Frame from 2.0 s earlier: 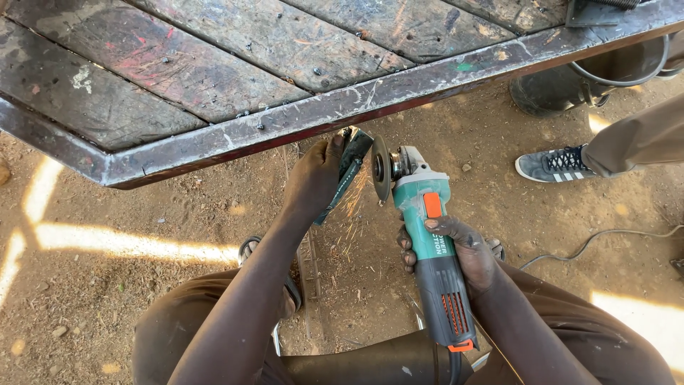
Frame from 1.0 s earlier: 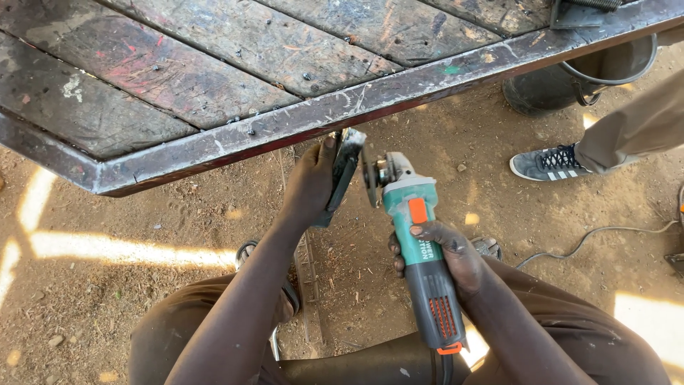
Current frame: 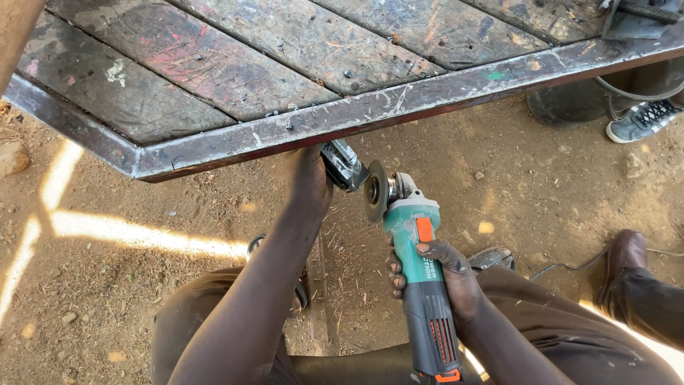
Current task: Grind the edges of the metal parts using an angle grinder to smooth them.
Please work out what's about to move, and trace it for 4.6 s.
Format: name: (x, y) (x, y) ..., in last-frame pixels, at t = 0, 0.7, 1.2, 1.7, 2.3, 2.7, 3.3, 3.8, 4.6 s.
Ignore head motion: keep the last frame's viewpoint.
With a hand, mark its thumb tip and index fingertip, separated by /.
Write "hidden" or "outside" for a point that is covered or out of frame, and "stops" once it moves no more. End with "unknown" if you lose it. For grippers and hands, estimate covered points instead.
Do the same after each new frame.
teal and black angle grinder: (419, 262) (424, 234) (418, 231) (422, 232) (420, 234) (427, 234) (464, 206) (456, 207) (438, 224)
steel angle bracket with bolts: (342, 165) (339, 150) (339, 148) (344, 150) (343, 151) (336, 158) (381, 196) (379, 184) (364, 178)
left hand: (335, 136)/(327, 133) (308, 136)/(311, 134) (307, 139)/(313, 136) (311, 144)/(315, 145) (311, 136)/(314, 144) (336, 140)/(332, 145) (394, 194)/(392, 188) (374, 151)/(384, 173) (344, 153)/(363, 164)
right hand: (419, 248)/(391, 246) (400, 243)/(429, 213) (400, 246)/(425, 219) (405, 245)/(431, 219) (406, 249)/(430, 223) (410, 248)/(432, 217) (443, 218)/(475, 195) (433, 218)/(464, 191) (421, 241)/(443, 199)

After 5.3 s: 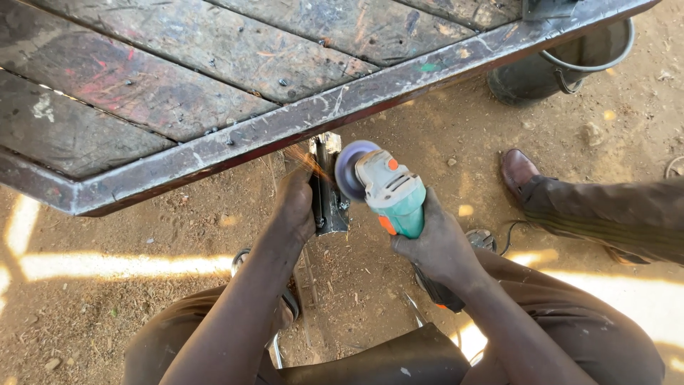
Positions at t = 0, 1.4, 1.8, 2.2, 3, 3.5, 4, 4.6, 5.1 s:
teal and black angle grinder: (404, 218) (445, 198) (450, 191) (447, 193) (461, 190) (452, 200) (447, 197) (450, 209) (404, 235)
steel angle bracket with bolts: (328, 185) outside outside outside outside outside outside hidden hidden
steel angle bracket with bolts: hidden outside outside outside outside outside (369, 7) (343, 222) (313, 173)
left hand: (307, 164)/(326, 173) outside outside outside outside (344, 54)/(299, 26) (405, 87)/outside (373, 205)/(348, 207) (296, 138)/(306, 146)
right hand: (392, 237)/(409, 200) (446, 181)/(436, 181) (447, 172)/(439, 176) (444, 175)/(441, 175) (469, 169)/(461, 171) (450, 177)/(447, 180) (441, 179)/(440, 184) (441, 185)/(439, 187) (388, 237)/(390, 208)

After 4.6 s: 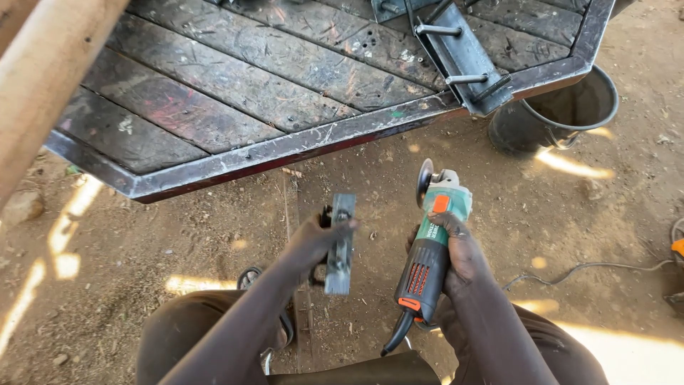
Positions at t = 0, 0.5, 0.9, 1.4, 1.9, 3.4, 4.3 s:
teal and black angle grinder: (433, 241) (392, 260) (381, 257) (378, 257) (374, 254) (391, 236) (393, 242)
steel angle bracket with bolts: (341, 244) (322, 202) (326, 199) (331, 196) (331, 201) (333, 205) (334, 197)
left hand: (363, 229)/(346, 232) (310, 172)/(318, 179) (320, 168)/(326, 177) (326, 170)/(336, 178) (321, 181)/(328, 187) (330, 178)/(336, 189) (329, 169)/(335, 180)
right hand: (424, 218)/(425, 222) (377, 260)/(383, 236) (362, 262)/(376, 240) (362, 260)/(376, 239) (360, 265)/(374, 239) (378, 249)/(396, 218) (371, 254)/(384, 227)

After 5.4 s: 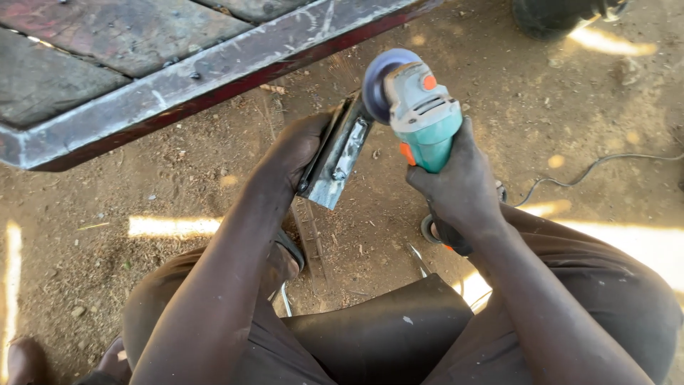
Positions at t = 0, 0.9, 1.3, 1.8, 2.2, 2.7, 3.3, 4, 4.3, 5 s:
teal and black angle grinder: (430, 148) (430, 155) (429, 156) (444, 158) (445, 163) (435, 154) (452, 165) (432, 162) (437, 161) (440, 167)
steel angle bracket with bolts: (338, 150) (340, 145) (339, 140) (338, 145) (331, 143) (336, 138) (342, 155) (334, 147) (339, 146) (334, 114)
left hand: (339, 116)/(343, 132) (332, 109)/(336, 131) (329, 105)/(335, 127) (335, 104)/(336, 129) (331, 95)/(336, 120) (352, 151)/(345, 126) (355, 165)/(353, 158) (347, 159)/(347, 140) (350, 157)/(351, 142) (333, 145)/(333, 129)
right hand: (412, 172)/(444, 136) (412, 179)/(440, 139) (412, 178)/(440, 138) (428, 162)/(447, 127) (426, 165)/(447, 132) (419, 175)/(448, 138) (429, 176)/(462, 138) (417, 182)/(448, 146) (421, 180)/(451, 142) (415, 176)/(445, 142)

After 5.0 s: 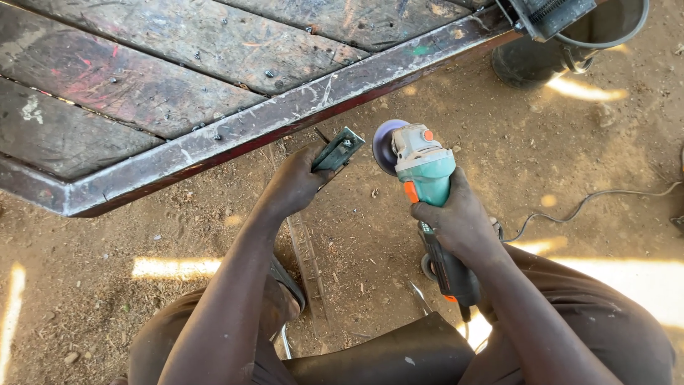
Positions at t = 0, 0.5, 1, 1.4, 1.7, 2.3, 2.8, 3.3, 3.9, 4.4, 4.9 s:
teal and black angle grinder: (431, 200) (424, 193) (420, 194) (418, 197) (433, 197) (427, 189) (419, 195) (420, 191) (421, 191) (437, 183) (402, 206)
steel angle bracket with bolts: (335, 155) (340, 177) (348, 188) (347, 185) (352, 181) (337, 162) (349, 174) (352, 171) (365, 195) (363, 186) (322, 156)
left hand: (334, 182)/(333, 168) (349, 190)/(349, 176) (361, 200)/(352, 178) (353, 166)/(350, 182) (371, 183)/(359, 182) (332, 164)/(330, 160) (327, 148)/(340, 177) (352, 146)/(359, 161) (374, 201)/(375, 176) (377, 189)/(371, 181) (297, 129)/(299, 159)
right hand: (408, 208)/(434, 178) (413, 211)/(437, 180) (410, 211)/(435, 182) (406, 214)/(430, 185) (415, 210)/(443, 183) (419, 206)/(443, 177) (406, 215)/(433, 185) (412, 212)/(435, 179) (414, 211)/(438, 181) (422, 199)/(450, 172) (395, 230)/(414, 192)

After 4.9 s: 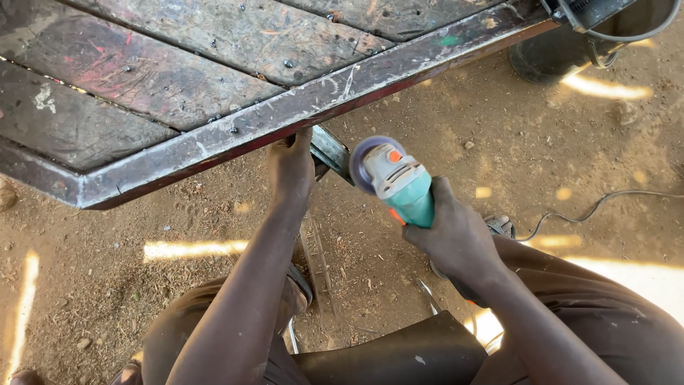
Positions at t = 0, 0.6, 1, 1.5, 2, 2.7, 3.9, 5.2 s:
teal and black angle grinder: (413, 205) (418, 206) (426, 197) (412, 208) (414, 203) (411, 205) (410, 215) (432, 206)
steel angle bracket with bolts: (330, 153) (325, 150) (331, 161) (322, 150) (333, 157) (331, 159) (320, 152) (312, 152)
left hand: (305, 124)/(307, 156) (288, 131)/(291, 136) (290, 139)/(296, 152) (284, 130)/(289, 137) (301, 140)/(304, 142) (298, 134)/(300, 136) (286, 134)/(279, 127) (291, 123)/(287, 117)
right hand: (404, 230)/(425, 191) (410, 228)/(431, 190) (417, 219)/(443, 185) (403, 232)/(427, 194) (410, 227)/(429, 187) (407, 229)/(428, 187) (405, 242)/(423, 202) (408, 221)/(433, 184)

